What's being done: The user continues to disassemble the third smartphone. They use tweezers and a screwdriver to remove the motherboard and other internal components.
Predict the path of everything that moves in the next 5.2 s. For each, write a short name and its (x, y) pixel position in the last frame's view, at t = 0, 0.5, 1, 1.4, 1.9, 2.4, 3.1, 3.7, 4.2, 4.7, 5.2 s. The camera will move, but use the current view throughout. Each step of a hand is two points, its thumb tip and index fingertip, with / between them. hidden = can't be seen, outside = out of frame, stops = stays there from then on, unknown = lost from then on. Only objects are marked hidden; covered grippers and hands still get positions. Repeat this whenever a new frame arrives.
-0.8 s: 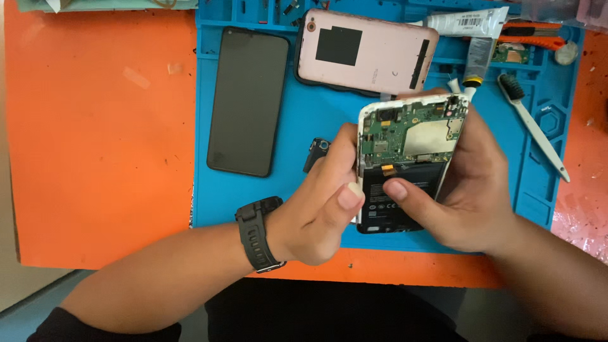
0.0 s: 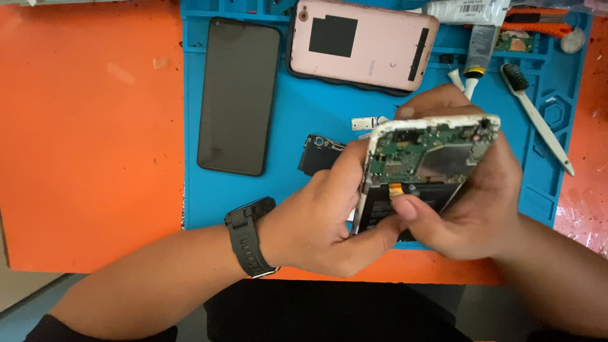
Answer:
opened white smartphone with exposed motherboard and battery: (418, 179) (407, 150) (412, 161) (408, 156) (370, 116) (363, 109) (369, 120) (368, 121) (362, 118) (370, 126) (376, 134)
left hand: (403, 226)/(407, 145) (397, 193)/(405, 126) (396, 205)/(405, 148) (399, 203)/(402, 127) (387, 158)/(371, 84) (380, 150)/(358, 75) (386, 153)/(372, 83) (375, 156)/(367, 84) (363, 146)/(356, 77) (368, 135)/(371, 78) (370, 146)/(379, 88)
right hand: (402, 203)/(416, 130) (394, 173)/(421, 105) (390, 195)/(428, 126) (398, 198)/(420, 116) (405, 129)/(410, 107) (404, 118)/(413, 96) (401, 141)/(396, 121) (409, 141)/(390, 141) (400, 167)/(391, 140) (412, 163)/(387, 154) (419, 137)/(381, 134)

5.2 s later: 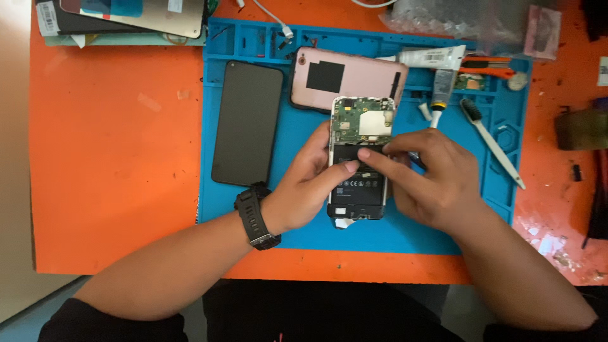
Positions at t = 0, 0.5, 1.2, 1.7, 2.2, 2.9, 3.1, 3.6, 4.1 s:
opened white smartphone with exposed motherboard and battery: (360, 157) (359, 157) (353, 150) (357, 152) (348, 141) (351, 139) (353, 139) (322, 121) (323, 125)
left hand: (355, 167)/(362, 122) (365, 172)/(359, 120) (335, 153)/(352, 117) (334, 150)/(360, 119) (326, 152)/(341, 113) (329, 152)/(348, 111) (324, 147)/(353, 113) (267, 125)/(316, 89) (269, 129)/(317, 91)
right hand: (394, 160)/(364, 157) (389, 150)/(386, 140) (374, 195)/(368, 174) (392, 181)/(397, 168) (380, 175)/(396, 162) (422, 134)/(414, 137) (424, 132)/(416, 117) (377, 181)/(379, 161) (377, 187)/(373, 167)

